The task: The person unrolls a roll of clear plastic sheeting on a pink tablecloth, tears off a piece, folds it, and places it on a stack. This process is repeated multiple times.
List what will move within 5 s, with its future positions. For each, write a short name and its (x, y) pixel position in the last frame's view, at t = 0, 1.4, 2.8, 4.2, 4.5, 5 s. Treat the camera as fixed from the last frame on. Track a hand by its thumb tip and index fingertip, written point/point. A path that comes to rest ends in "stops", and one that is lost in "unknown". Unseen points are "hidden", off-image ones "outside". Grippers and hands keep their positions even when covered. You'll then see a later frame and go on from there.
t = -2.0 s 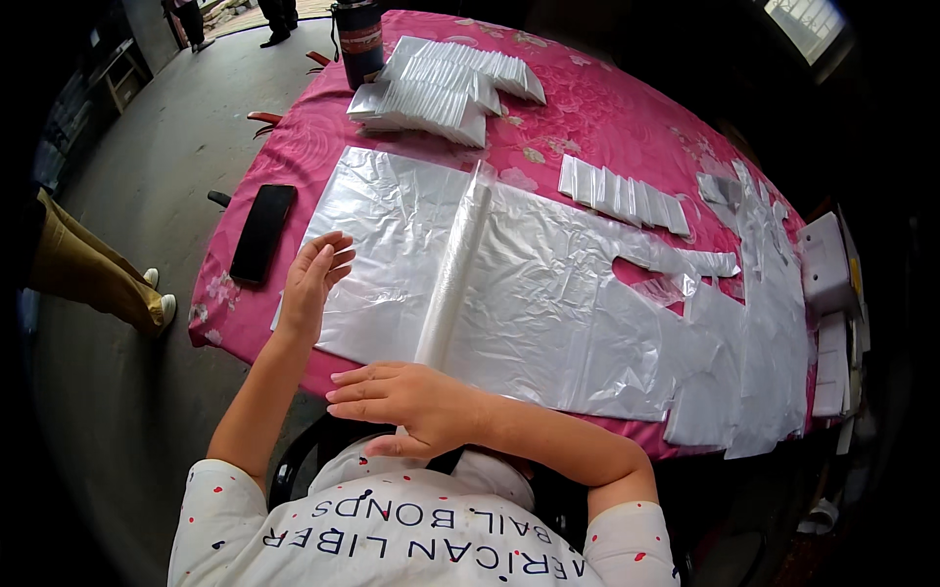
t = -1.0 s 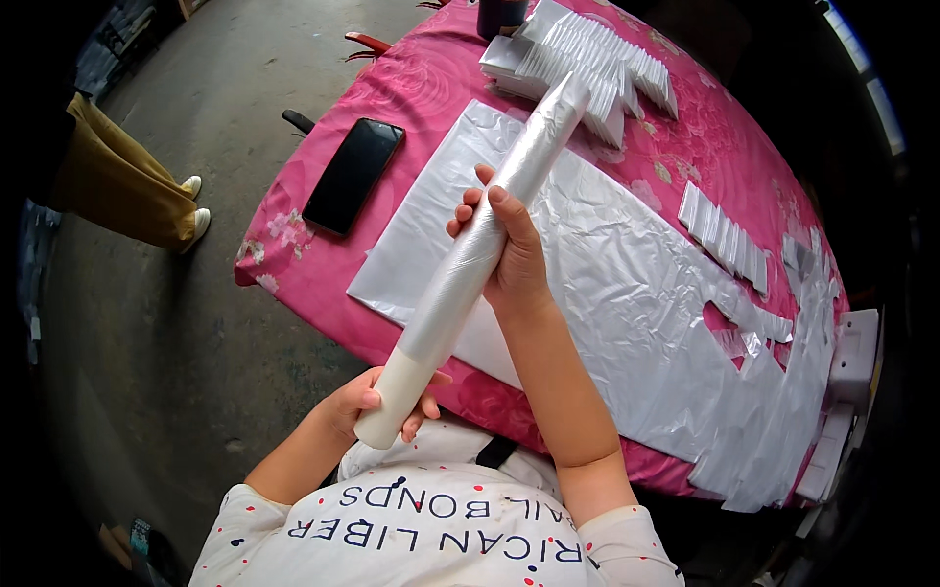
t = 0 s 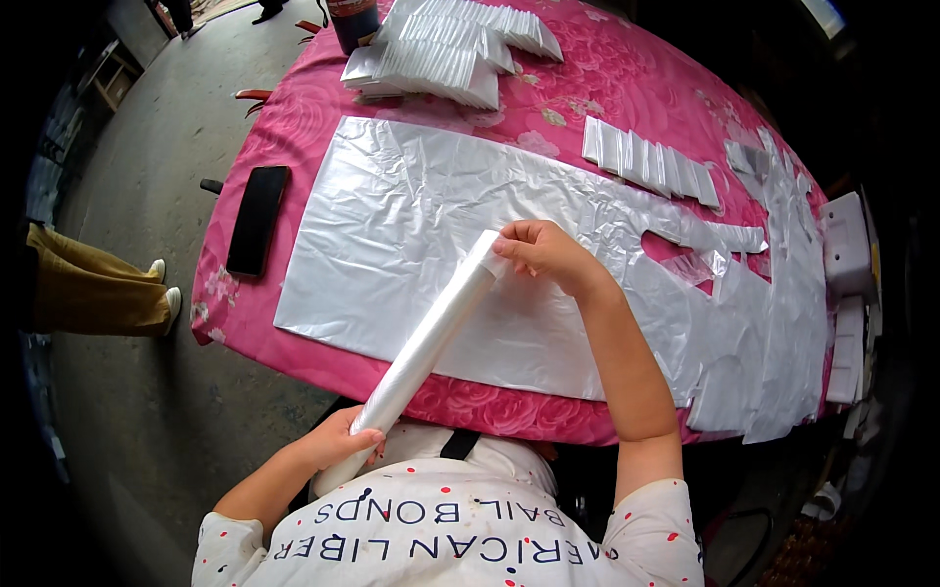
white plastic tube: (407, 367) (538, 195) stops
translucent plastic bag: (432, 332) (509, 270) (498, 300) (512, 264) (494, 311) (497, 276)
left hand: (385, 436)/(393, 423) (469, 431)/(497, 367) (459, 416)/(483, 350) (472, 301)/(492, 276) (458, 352)/(489, 325) (475, 294)/(456, 241)
right hand: (495, 246)/(493, 252) (561, 174)/(562, 166) (504, 341)/(485, 320) (531, 291)/(515, 267) (513, 338)/(498, 323) (511, 289)/(516, 305)

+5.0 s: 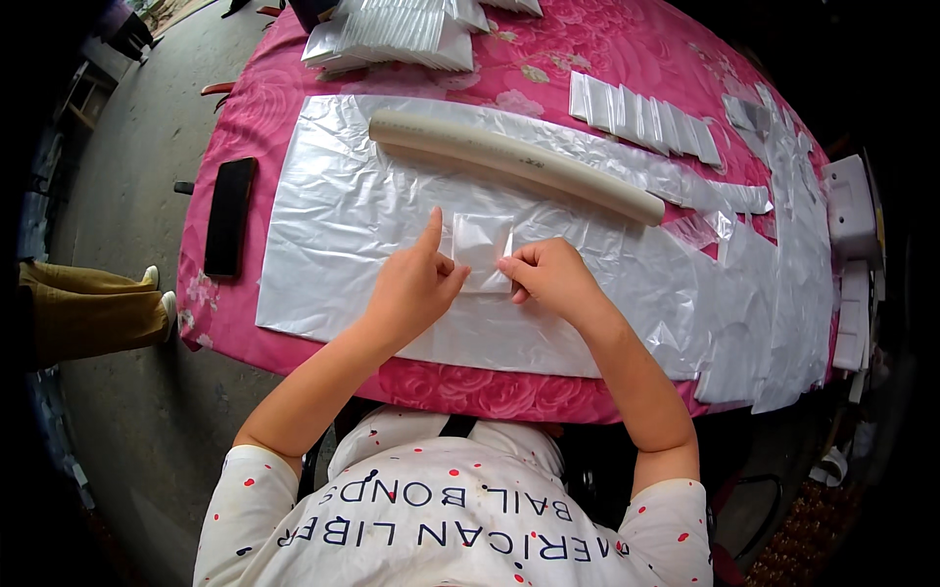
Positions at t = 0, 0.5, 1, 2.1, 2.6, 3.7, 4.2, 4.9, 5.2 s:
white plastic tube: (521, 160) (521, 160) (521, 160) (521, 160) (521, 160) (594, 289) (609, 295) (590, 289) (600, 291)
translucent plastic bag: (482, 252) (488, 255) (491, 257) (595, 191) (699, 145) (707, 142) stops
translucent plastic bag: (536, 227) (536, 227) (536, 227) (536, 227) (536, 227) (600, 262) (644, 283) (469, 247) (509, 246)
left hand: (461, 272)/(437, 217) (511, 296)/(484, 218) (506, 300)/(466, 214) (415, 386)/(420, 356) (419, 376)/(433, 348) (592, 370)/(614, 309) (618, 375)/(632, 305) (332, 231)/(337, 224) (453, 262)/(487, 228)
right hand: (501, 263)/(507, 280) (501, 263)/(508, 281) (518, 282)/(528, 261) (622, 202)/(620, 195) (704, 143)/(721, 136) (735, 321)/(747, 305) (670, 353)/(684, 360) (552, 415)/(572, 413) (558, 416)/(575, 413)

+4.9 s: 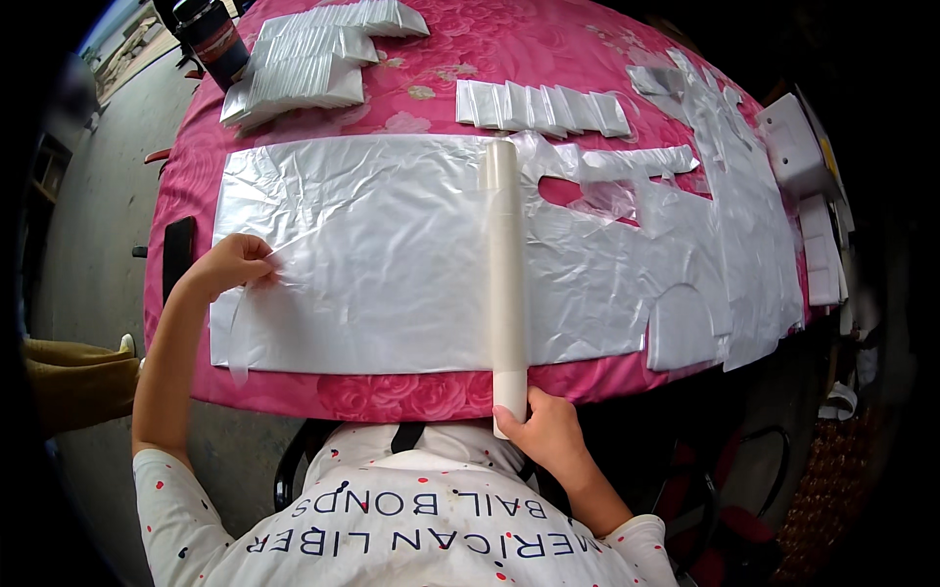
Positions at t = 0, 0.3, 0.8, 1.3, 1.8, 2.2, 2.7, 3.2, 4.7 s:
white plastic tube: (507, 282) (519, 282) (513, 289) (513, 289) (513, 289) (513, 289) (513, 289) (436, 284) (323, 253)
translucent plastic bag: (389, 264) (408, 254) (425, 252) (442, 240) (423, 237) (402, 232) (374, 254) (329, 256) (329, 222)
left hand: (267, 269)/(271, 262) (362, 277)/(385, 240) (492, 327)/(492, 274) (495, 326)/(492, 273) (489, 318)/(468, 246) (359, 271)/(346, 248) (325, 279)/(277, 234) (200, 305)/(176, 288) (283, 366)/(322, 336)
right hand: (495, 410)/(520, 407) (501, 411)/(524, 407) (515, 324)/(527, 326) (643, 137)/(630, 127) (631, 130)/(623, 91) (465, 249)/(520, 128) (622, 274)/(626, 230) (370, 407)/(333, 353) (278, 234)/(304, 209)

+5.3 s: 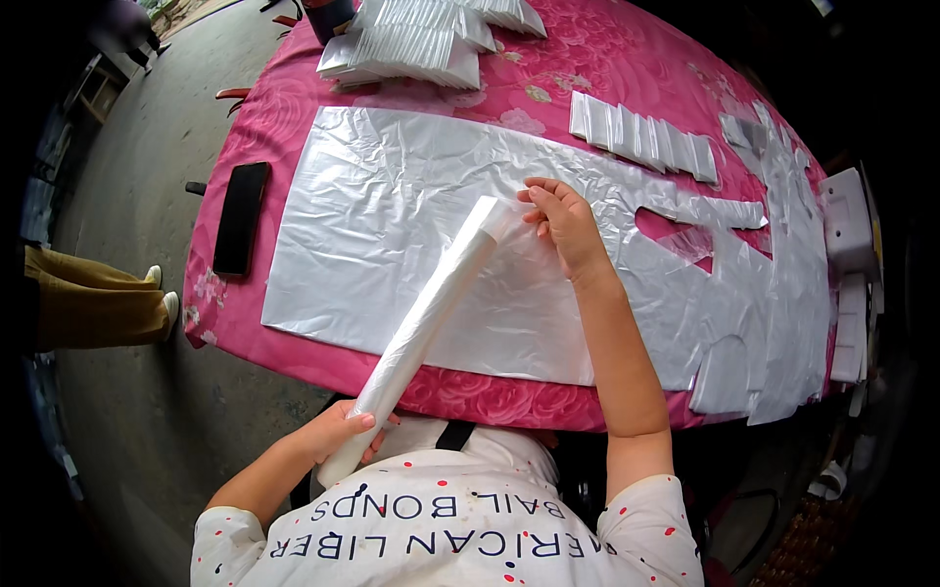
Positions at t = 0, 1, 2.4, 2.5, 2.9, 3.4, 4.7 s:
white plastic tube: (404, 352) (388, 438) (528, 210) (552, 174) stops
translucent plastic bag: (426, 316) (564, 251) (499, 291) (504, 289) (503, 292) (503, 300) (514, 255)
left hand: (373, 419)/(396, 421) (325, 479)/(338, 465) (490, 429)/(516, 380) (489, 431)/(517, 386) (461, 412)/(476, 393) (467, 409)/(495, 292) (486, 315)/(508, 267)
right hand: (530, 189)/(524, 186) (640, 181)/(641, 188) (553, 237)/(544, 198) (567, 201)/(560, 164) (529, 352)/(500, 324) (518, 329)/(505, 310) (527, 246)/(504, 216)

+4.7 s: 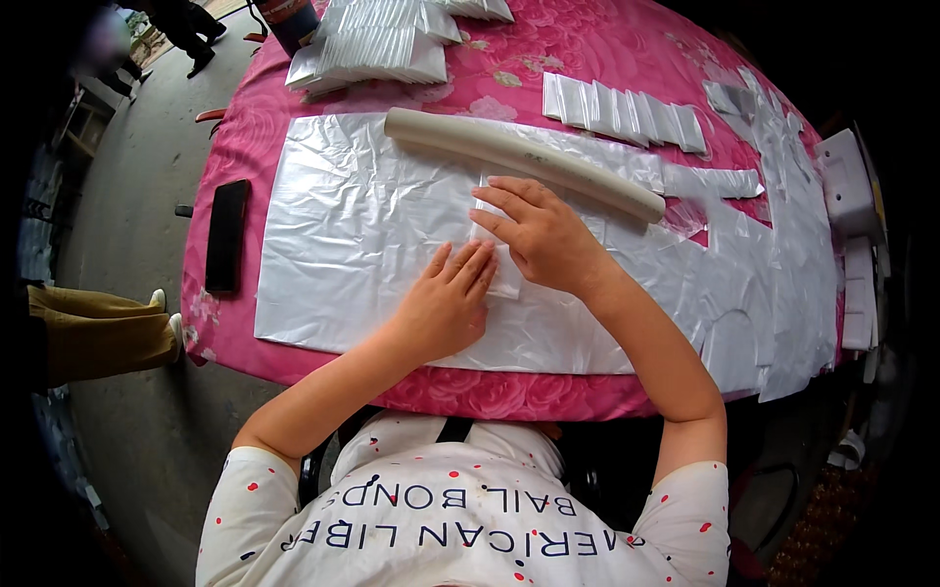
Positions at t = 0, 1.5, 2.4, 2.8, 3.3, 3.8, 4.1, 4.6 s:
translucent plastic bag: (498, 247) (493, 297) (508, 265) (503, 244) (506, 241) (496, 299) (497, 281) (501, 264)
left hand: (475, 310)/(493, 259) (460, 392)/(501, 366) (472, 312)/(475, 259) (507, 334)/(498, 264) (487, 308)/(497, 254) (462, 347)/(492, 311) (477, 326)/(483, 278) (496, 290)/(487, 224)
right hand: (510, 236)/(482, 207) (517, 314)/(490, 289) (516, 290)/(514, 290) (509, 258)/(520, 283) (525, 288)/(512, 243) (520, 324)/(503, 309) (517, 308)/(514, 297) (510, 275)/(521, 291)

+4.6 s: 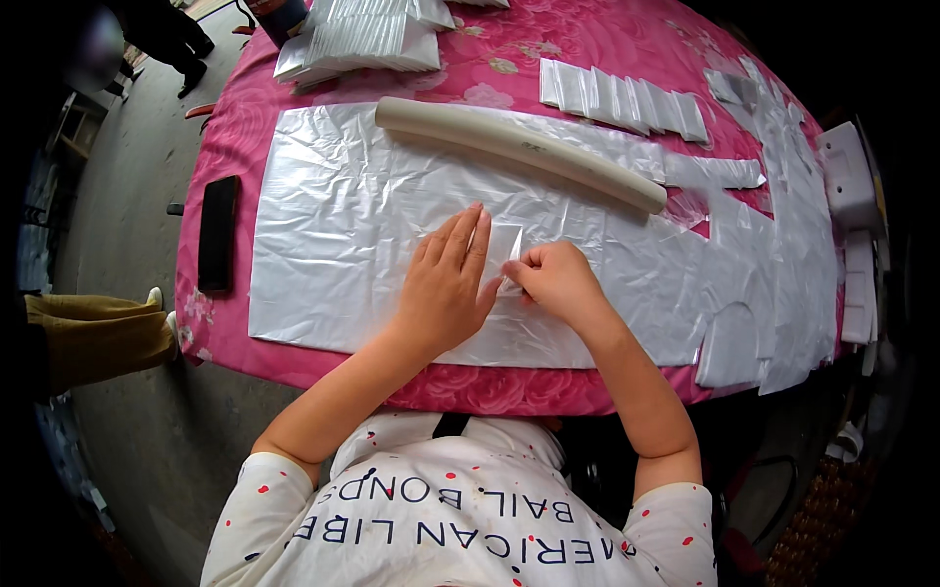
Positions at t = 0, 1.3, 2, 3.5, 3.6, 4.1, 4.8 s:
white plastic tube: (524, 145) (524, 145) (524, 145) (581, 285) stops
translucent plastic bag: (498, 257) (442, 391) (691, 114) stops
translucent plastic bag: (419, 220) (419, 220) (419, 220) (602, 270) (603, 272) (611, 272) (586, 273)
left hand: (493, 283)/(483, 215) (426, 418)/(438, 349) (437, 364)/(449, 319) (590, 355)/(598, 273) unknown
right hand: (508, 266)/(519, 283) (465, 381)/(461, 365) (687, 137)/(688, 118) (752, 312)/(754, 307) (750, 311)/(754, 305) (749, 315)/(753, 317) (573, 385)/(592, 365)

